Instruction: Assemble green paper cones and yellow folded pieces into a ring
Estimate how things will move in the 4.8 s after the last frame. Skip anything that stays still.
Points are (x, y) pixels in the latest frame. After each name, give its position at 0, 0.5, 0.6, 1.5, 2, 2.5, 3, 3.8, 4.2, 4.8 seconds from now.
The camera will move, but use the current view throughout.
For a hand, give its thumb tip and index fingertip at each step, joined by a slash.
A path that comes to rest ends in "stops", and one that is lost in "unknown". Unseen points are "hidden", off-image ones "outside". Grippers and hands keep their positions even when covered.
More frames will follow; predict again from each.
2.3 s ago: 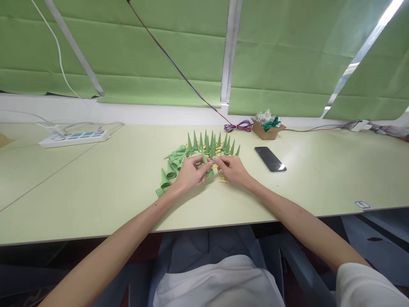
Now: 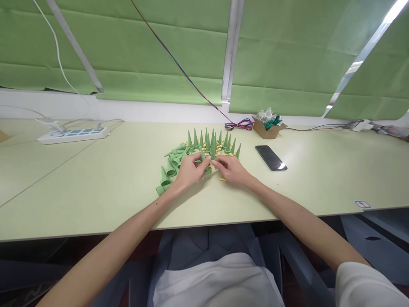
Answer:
left hand: (213, 157)/(201, 168) (217, 166)/(213, 166) (217, 165)/(213, 166) (215, 163)/(211, 166) (216, 164)/(212, 167) (214, 161)/(210, 166) (215, 163)/(211, 166) (215, 165)/(216, 167) (215, 166)/(214, 166) (215, 163)/(212, 163)
right hand: (213, 162)/(222, 170) (214, 158)/(225, 170) (213, 158)/(224, 170) (216, 160)/(221, 168) (215, 159)/(225, 169) (214, 159)/(221, 168) (216, 159)/(225, 169) (216, 157)/(228, 167) (216, 155)/(228, 168) (219, 150)/(228, 167)

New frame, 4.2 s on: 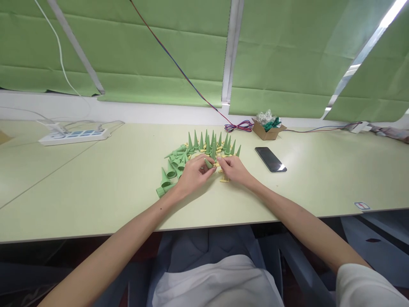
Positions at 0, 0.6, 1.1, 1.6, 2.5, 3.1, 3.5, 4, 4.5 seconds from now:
green paper cone: (209, 165) (208, 164) (209, 164) (212, 164) (221, 157) (221, 158) (221, 161) (221, 161) (212, 131)
left hand: (216, 167)/(214, 167) (215, 164)/(212, 164) (214, 169)/(214, 169) (212, 173)/(215, 169) (211, 166)/(214, 160) (212, 167)/(215, 166) (213, 170)/(215, 171) (215, 175)/(217, 179) (214, 177)/(218, 179)
right hand: (216, 157)/(229, 169) (219, 152)/(228, 169) (215, 159)/(219, 166) (211, 168)/(217, 168) (224, 151)/(224, 153) (224, 152)/(225, 157) (222, 154)/(224, 156) (220, 153)/(225, 159) (214, 119)/(215, 123)

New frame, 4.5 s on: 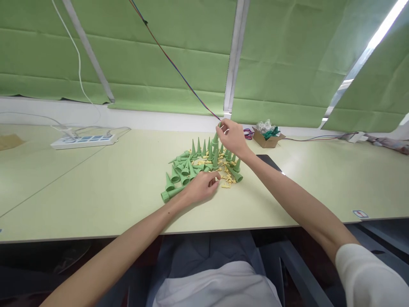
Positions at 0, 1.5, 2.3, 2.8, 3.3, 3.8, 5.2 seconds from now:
green paper cone: (235, 175) (235, 175) (235, 175) (235, 175) (235, 175) (234, 176) (215, 165)
left hand: (217, 182)/(221, 184) (219, 183)/(221, 186) (218, 184)/(221, 186) (219, 184)/(221, 187) (225, 188)/(227, 187) (220, 183)/(222, 185) (217, 174)/(213, 167)
right hand: (218, 128)/(219, 132) (213, 134)/(213, 139) (232, 161)/(227, 164) (230, 166)/(223, 162) (235, 166)/(231, 168) (232, 174)/(230, 172) (217, 165)/(217, 165)

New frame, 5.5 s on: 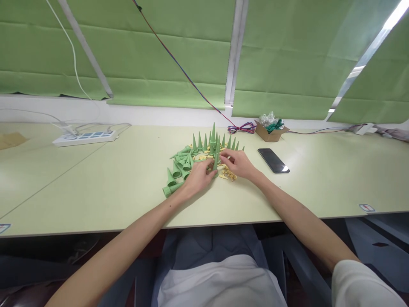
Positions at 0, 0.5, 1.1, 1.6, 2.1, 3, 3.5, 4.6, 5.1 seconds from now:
right hand: (221, 158)/(220, 161) (223, 174)/(225, 175) (224, 176)/(225, 178) (224, 166)/(224, 166) (224, 160)/(225, 160) (219, 161)/(224, 162) (222, 158)/(226, 163) (225, 151)/(229, 158) (223, 153)/(227, 159)

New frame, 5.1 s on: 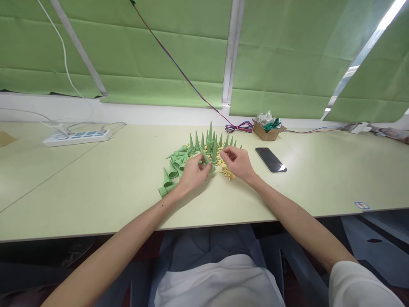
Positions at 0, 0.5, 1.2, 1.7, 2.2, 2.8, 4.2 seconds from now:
left hand: (213, 163)/(208, 167) (212, 157)/(205, 166) (215, 156)/(205, 167) (214, 156)/(205, 168) (213, 157)/(209, 165) (212, 154)/(211, 171) (219, 164)/(210, 168)
right hand: (220, 153)/(224, 159) (216, 158)/(220, 164) (214, 159)/(218, 166) (213, 160)/(219, 167) (212, 157)/(219, 165) (221, 147)/(223, 156) (216, 151)/(222, 160)

